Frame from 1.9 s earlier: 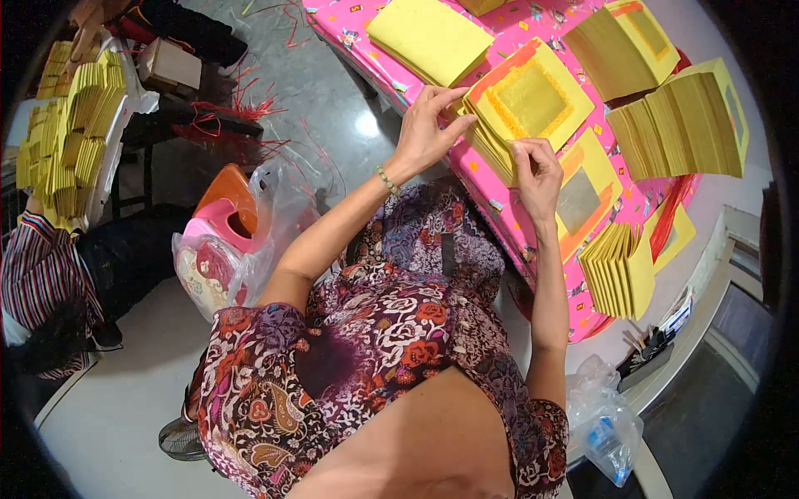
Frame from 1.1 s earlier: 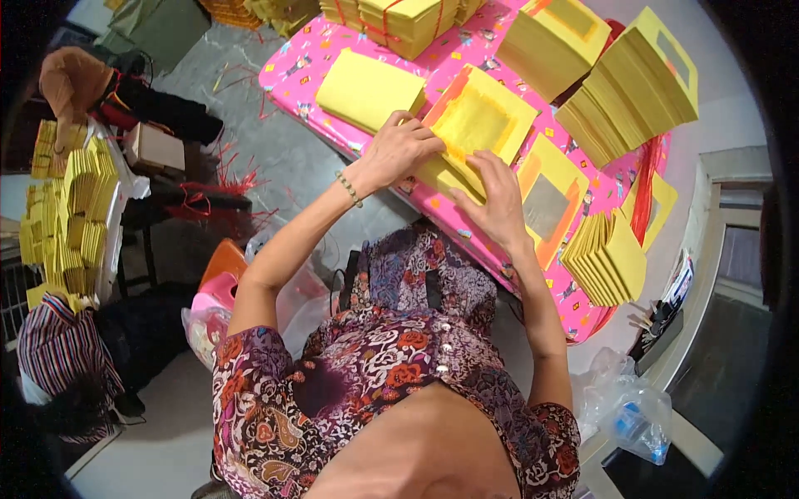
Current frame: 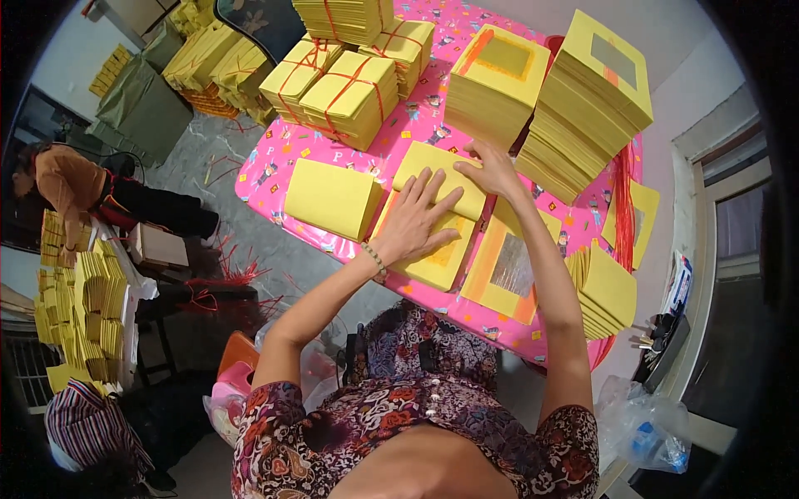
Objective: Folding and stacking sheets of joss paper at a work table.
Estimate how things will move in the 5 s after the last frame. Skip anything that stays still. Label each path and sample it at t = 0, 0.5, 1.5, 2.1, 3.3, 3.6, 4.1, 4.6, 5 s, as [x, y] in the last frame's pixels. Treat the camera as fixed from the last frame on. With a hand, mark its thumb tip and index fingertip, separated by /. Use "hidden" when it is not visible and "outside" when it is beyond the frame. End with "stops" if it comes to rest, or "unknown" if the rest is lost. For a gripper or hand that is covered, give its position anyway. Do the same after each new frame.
batch of yellow gold-foil joss paper: [443, 177] [441, 177] [444, 176] [444, 178] [442, 177] [442, 176] [446, 171] [427, 174] [330, 187]
left hand: [458, 233]/[461, 189] [456, 236]/[459, 191] [449, 247]/[451, 199] [435, 238]/[438, 190] [438, 241]/[434, 188] [437, 230]/[425, 177] [435, 197]/[400, 158] [414, 184]/[384, 153] [309, 195]/[288, 184]
right hand: [455, 166]/[467, 150] [441, 165]/[451, 152] [446, 220]/[454, 188] [443, 242]/[454, 199] [445, 244]/[452, 206] [454, 219]/[456, 192] [468, 201]/[469, 189] [464, 181]/[474, 153] [363, 162]/[365, 146]

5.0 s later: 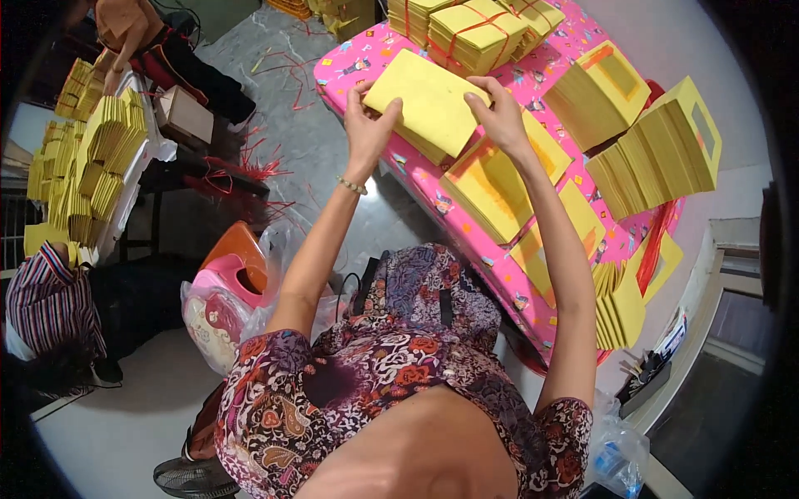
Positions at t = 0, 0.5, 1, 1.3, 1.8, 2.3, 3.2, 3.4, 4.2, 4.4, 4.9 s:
batch of yellow gold-foil joss paper: [427, 101] [423, 115] [424, 118] [429, 114] [429, 107] stops
batch of yellow gold-foil joss paper: [506, 175] [506, 175] [506, 175] [506, 175] [506, 175] [517, 167] [513, 165] [515, 165] [515, 165] [514, 165] [528, 167]
left hand: [399, 100]/[377, 83] [404, 113]/[382, 94] [403, 119]/[388, 99] [401, 114]/[395, 101] [397, 115]/[389, 99] [446, 185]/[445, 166] [462, 187]/[451, 162] [463, 188]/[451, 163] [465, 188]/[452, 161] [465, 189]/[450, 161] [468, 189]/[479, 182]
right hand: [465, 94]/[469, 81] [455, 112]/[462, 102] [452, 121]/[459, 108] [473, 125]/[476, 110] [486, 222]/[499, 196] [494, 213]/[495, 205] [497, 209]/[496, 205] [497, 210]/[496, 205] [496, 209]/[495, 204] [495, 207]/[494, 204] [490, 213]/[496, 200]

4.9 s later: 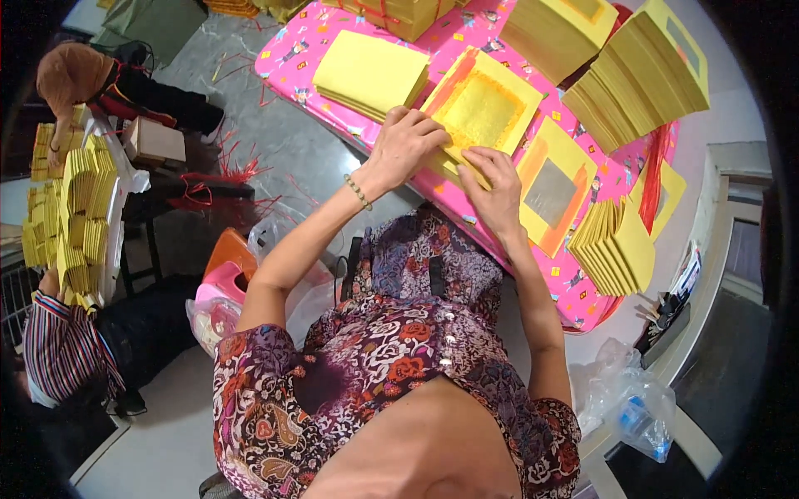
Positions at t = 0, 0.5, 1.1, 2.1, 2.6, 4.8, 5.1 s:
batch of yellow gold-foil joss paper: [482, 110] [488, 96] [488, 86] [488, 86] [490, 87] [494, 83] [499, 79]
left hand: [435, 147]/[444, 138] [453, 143]/[476, 117] [496, 150]/[506, 106] [495, 151]/[504, 106] [485, 156]/[491, 106] [475, 138]/[463, 88] [481, 126]/[467, 78]
right hand: [463, 168]/[468, 154] [505, 122]/[508, 115] [509, 82]/[515, 74] [490, 72]/[495, 68] [487, 75]/[494, 69] [489, 134]/[495, 106] [503, 119]/[508, 104]

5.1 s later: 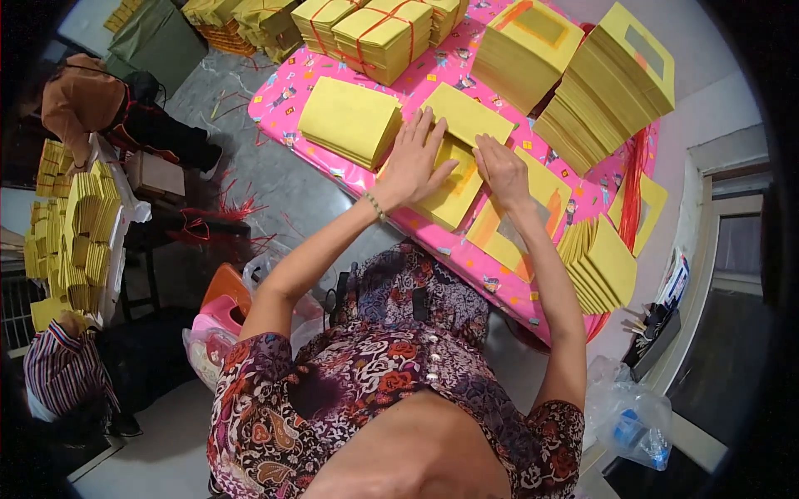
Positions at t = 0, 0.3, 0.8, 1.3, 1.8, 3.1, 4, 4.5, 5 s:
batch of yellow gold-foil joss paper: [467, 116] [458, 131] [398, 118] [349, 118] stops
batch of yellow gold-foil joss paper: hidden hidden [438, 156] [438, 156] [438, 156] [438, 156] [444, 148] [445, 145] [454, 142]
left hand: [454, 162]/[438, 118] [456, 146]/[425, 128] [385, 129]/[367, 112] [324, 119]/[310, 115] [332, 122]/[316, 118] [367, 166]/[369, 161] [397, 179]/[391, 165] [395, 183]/[388, 159] [401, 183]/[415, 173]
right hand: [475, 153]/[480, 138] [475, 174]/[480, 159] [445, 113]/[449, 94] [378, 103]/[386, 91] [381, 114]/[389, 103] [433, 204]/[440, 188] [441, 193]/[440, 190] [441, 193]/[440, 190] [439, 199]/[441, 185]

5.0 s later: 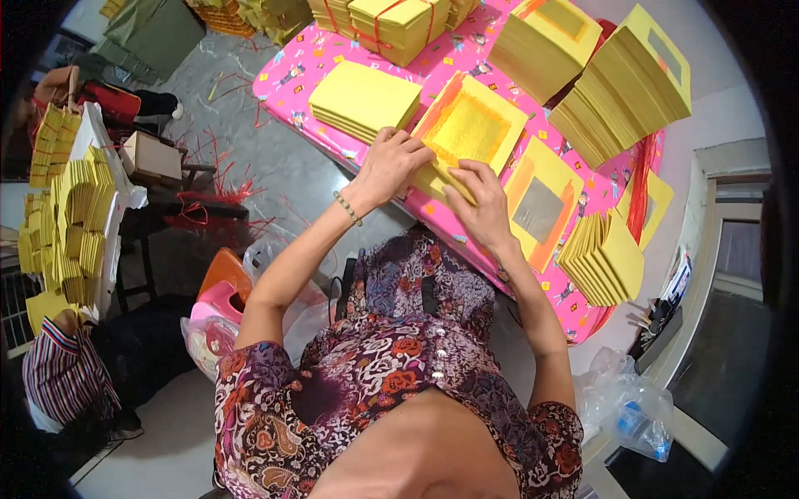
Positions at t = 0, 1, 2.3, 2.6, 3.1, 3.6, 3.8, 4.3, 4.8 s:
batch of yellow gold-foil joss paper: [472, 128] [478, 109] stops
left hand: [413, 168]/[427, 158] [481, 174]/[489, 130] [481, 178]/[486, 135] [479, 182]/[487, 137] [476, 184]/[481, 139] [468, 179]/[469, 129] [465, 178]/[467, 127] [460, 175]/[454, 119] [461, 165]/[451, 115]
right hand: [452, 186]/[455, 171] [498, 105]/[508, 101] [479, 104]/[487, 94] [478, 106]/[486, 95] [484, 168]/[491, 141] [477, 180]/[487, 145] [477, 176]/[487, 140] [465, 177]/[473, 139] [482, 159]/[487, 131]

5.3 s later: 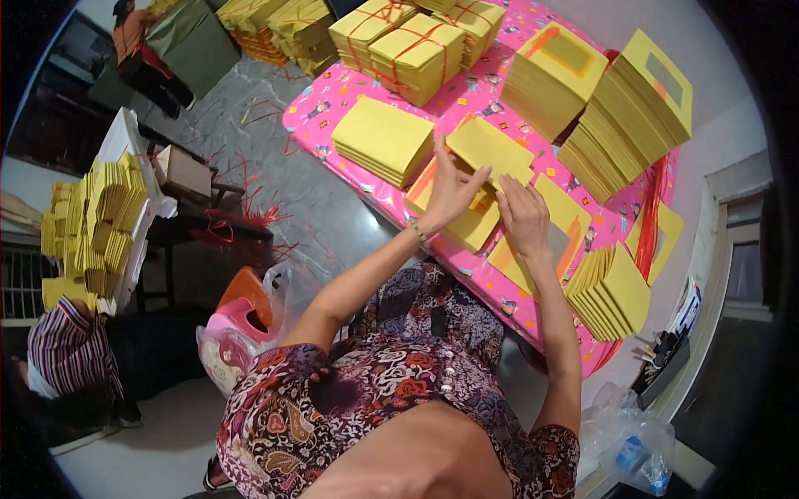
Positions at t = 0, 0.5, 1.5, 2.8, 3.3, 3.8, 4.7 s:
batch of yellow gold-foil joss paper: [489, 151] [442, 130] [385, 140] stops
left hand: [487, 172]/[443, 135] [430, 143]/[384, 104] [371, 147]/[347, 133] [397, 153]/[395, 129] [414, 204]/[409, 185] [423, 206]/[418, 184] [424, 207]/[418, 186]
right hand: [499, 195]/[504, 178] [498, 130]/[496, 120] [423, 131]/[426, 126] [457, 231]/[464, 204] [460, 223]/[460, 217] [465, 215]/[463, 212] [466, 216]/[463, 212]

